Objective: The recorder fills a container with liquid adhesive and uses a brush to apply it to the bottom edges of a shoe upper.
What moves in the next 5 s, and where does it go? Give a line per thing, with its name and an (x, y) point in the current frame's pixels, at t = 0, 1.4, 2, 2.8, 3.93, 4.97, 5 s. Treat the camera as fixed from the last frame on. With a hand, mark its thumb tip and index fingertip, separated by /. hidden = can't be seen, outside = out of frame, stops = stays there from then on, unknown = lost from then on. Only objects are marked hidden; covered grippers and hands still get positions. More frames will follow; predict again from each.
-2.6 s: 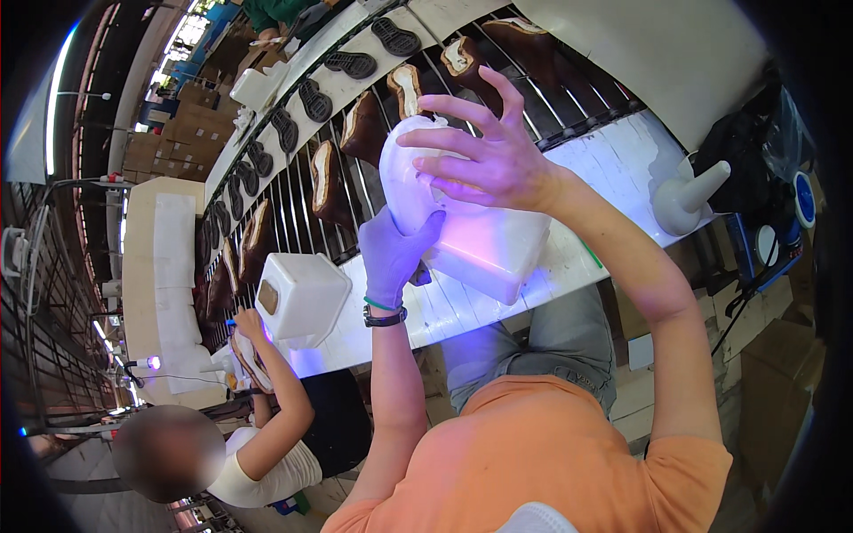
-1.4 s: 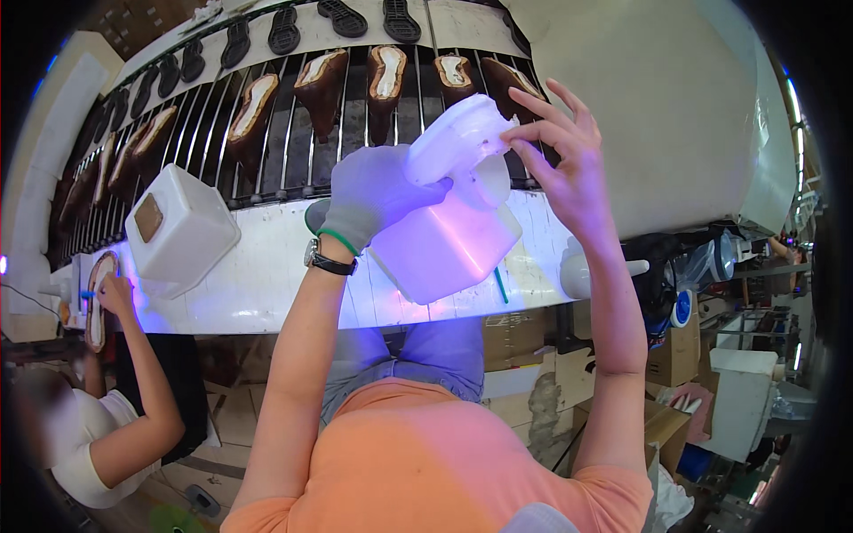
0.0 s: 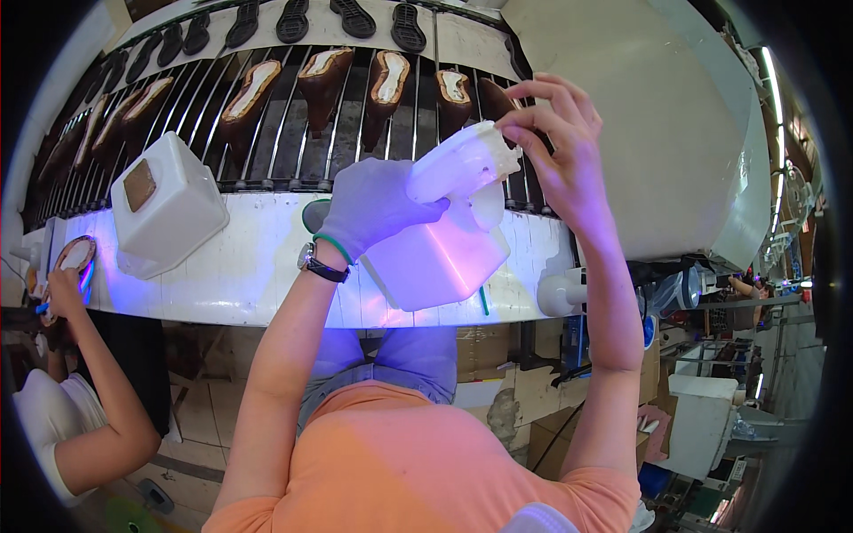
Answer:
left hand: (443, 211)/(410, 191) (450, 205)/(419, 190) (459, 203)/(428, 184) (453, 202)/(422, 186) (433, 219)/(399, 197) (447, 211)/(412, 193) (447, 211)/(413, 193)
right hand: (510, 135)/(509, 133) (513, 179)/(522, 182) (531, 172)/(534, 173) (515, 172)/(518, 161) (485, 161)/(492, 164) (515, 168)/(518, 169) (515, 168)/(517, 168)

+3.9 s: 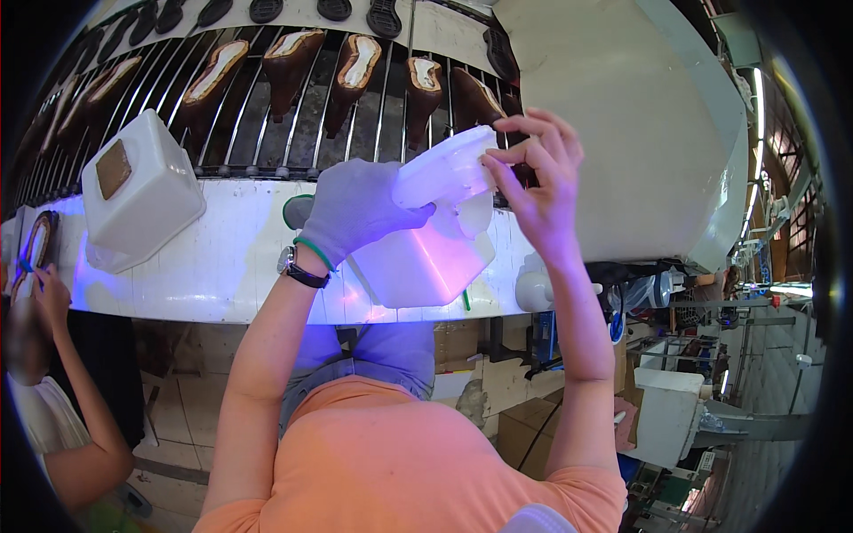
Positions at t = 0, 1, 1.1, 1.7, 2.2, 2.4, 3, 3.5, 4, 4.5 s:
white plastic glue container: (433, 227) (441, 222) (440, 222) (438, 223) (420, 235) (418, 235) (420, 233) (426, 229) (430, 229) (434, 228)
left hand: (427, 214)/(391, 189) (441, 207)/(405, 186) (441, 207)/(405, 186) (435, 207)/(402, 186) (415, 220)/(386, 192) (408, 223)/(379, 199) (419, 215)/(396, 191) (429, 208)/(397, 184) (433, 204)/(397, 185) (441, 204)/(408, 184)
right hand: (489, 160)/(496, 163) (517, 169)/(521, 170) (518, 169)/(520, 170) (490, 143)/(495, 138) (457, 156)/(455, 161) (443, 110)/(439, 117) (471, 189)/(458, 177) (476, 161)/(483, 156) (460, 136)/(467, 127) (483, 126)/(482, 128)

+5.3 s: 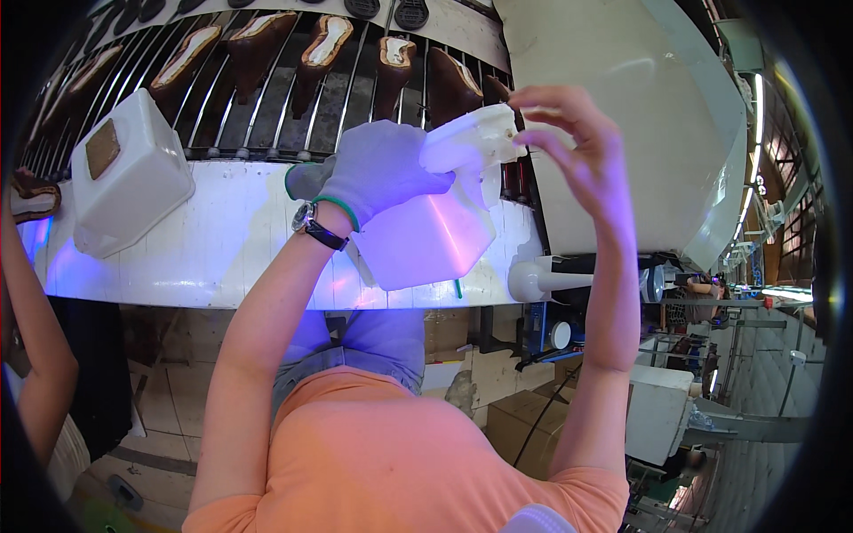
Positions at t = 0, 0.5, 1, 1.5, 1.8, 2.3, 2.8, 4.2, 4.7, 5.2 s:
loose grey work glove: (307, 180) (312, 178) (321, 179) (324, 174) (325, 175) (324, 176) (324, 178) (321, 180) (327, 178) (334, 173)
left hand: (450, 185)/(413, 161) (455, 185)/(416, 158) (460, 179)/(432, 157) (466, 177)/(428, 156) (463, 173)/(436, 155) (462, 178)/(434, 157) (461, 183)/(432, 159) (460, 177)/(434, 154) (463, 177)/(436, 157) (475, 175)/(441, 151)
right hand: (523, 128)/(522, 101) (498, 132)/(504, 125) (510, 154)/(512, 154) (510, 157)/(519, 150) (513, 155)/(523, 156) (504, 142)/(517, 138) (497, 146)/(512, 142) (496, 169)/(501, 168) (520, 166)/(528, 153) (491, 152)/(500, 150)

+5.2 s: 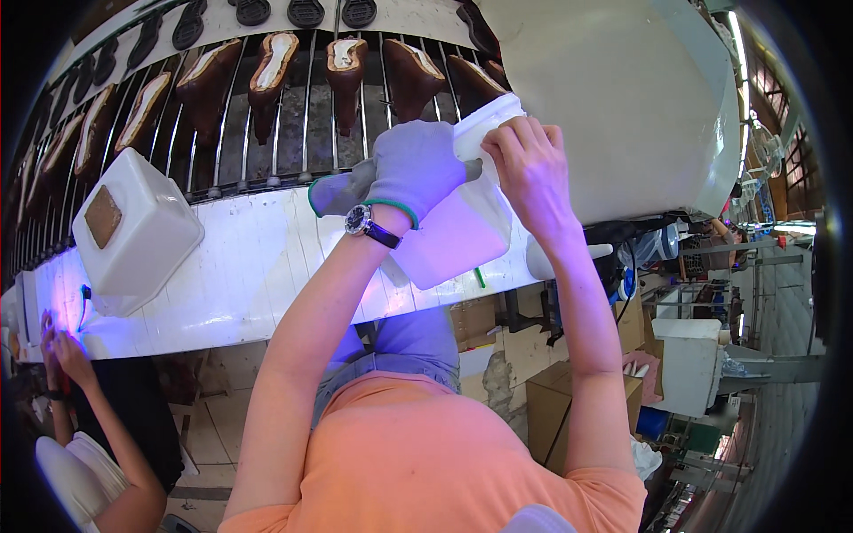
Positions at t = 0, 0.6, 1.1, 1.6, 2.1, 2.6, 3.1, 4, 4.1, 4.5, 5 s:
white plastic glue container: (460, 204) (458, 204) (445, 203) (446, 203) (443, 202) (449, 197) (449, 199) (451, 199) (449, 199) (447, 199) (439, 201)
loose grey work glove: (337, 193) (333, 198) (320, 200) (317, 202) (316, 201) (321, 199) (321, 201) (322, 203) (320, 203) stops
left hand: (475, 169)/(437, 151) (475, 189)/(432, 156) (442, 151)/(445, 147) (443, 148)/(443, 148) (441, 146)/(439, 149) (441, 148)/(438, 151) (442, 156)/(438, 148) stops
right hand: (487, 145)/(495, 142) (488, 161)/(498, 158) (481, 181)/(488, 176) (488, 182)/(496, 171) (469, 164)/(470, 156) (523, 159)/(528, 159) (516, 157)/(525, 150) (514, 156)/(521, 147) (512, 156)/(520, 148) (516, 146)/(526, 137) (488, 119)/(499, 116)

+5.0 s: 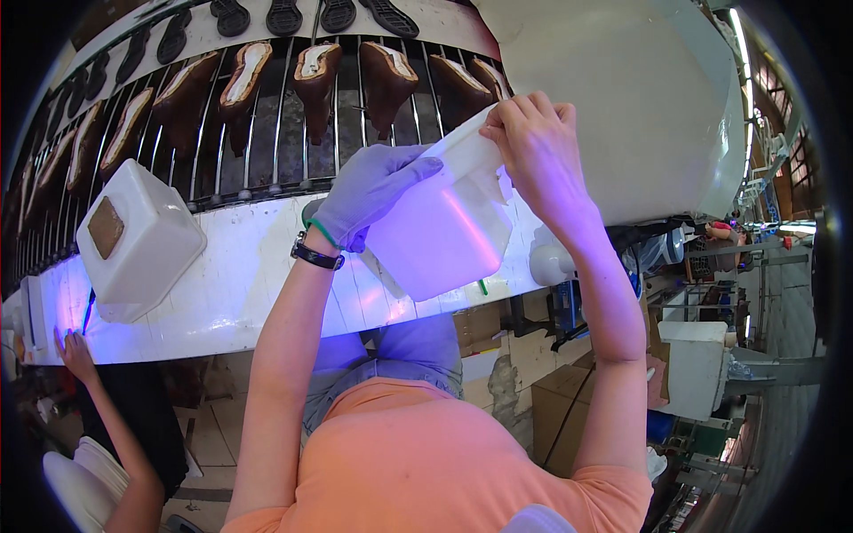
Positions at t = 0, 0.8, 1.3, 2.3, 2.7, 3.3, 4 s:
white plastic glue container: (440, 211) (438, 216) (442, 212) (444, 212) (451, 219) (438, 210) (412, 208)
loose grey work glove: (315, 213) (318, 213) (318, 212) (315, 221) (354, 243) (353, 239) (339, 241)
left hand: (438, 165)/(437, 161) (445, 166)/(440, 157) (446, 162)/(445, 157) (426, 171)/(425, 163) (412, 180)/(415, 172) (386, 181)/(392, 175) (355, 189)/(354, 171)
right hand: (490, 126)/(501, 123) (504, 126)/(510, 122) (518, 117)/(526, 113) (485, 115)/(485, 112) (470, 126)/(470, 116) (550, 171)/(549, 163) (712, 263)/(724, 246)

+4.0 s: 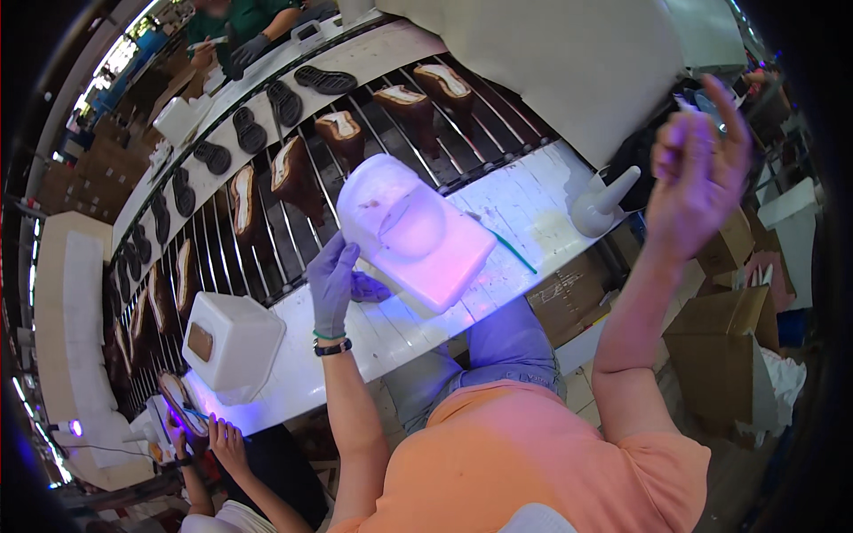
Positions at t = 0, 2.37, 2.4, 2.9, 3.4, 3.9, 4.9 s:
white plastic glue container: (416, 233) (442, 166) (456, 161) (555, 144) (544, 151) stops
loose grey work glove: (367, 288) (403, 293) (412, 292) (495, 270) (342, 302) (338, 308) (332, 317)
left hand: (356, 244)/(355, 228) (384, 222)/(382, 225) (376, 218)/(388, 226) (479, 168)/(508, 199) (282, 223)/(330, 219) (344, 287)/(313, 274) (255, 205)/(213, 205)
right hand: (701, 119)/(699, 85) (515, 141)/(504, 158) (526, 126)/(518, 143) (587, 86)/(591, 90) (536, 69)/(529, 46) (528, 133)/(522, 123) (502, 287)/(493, 273)

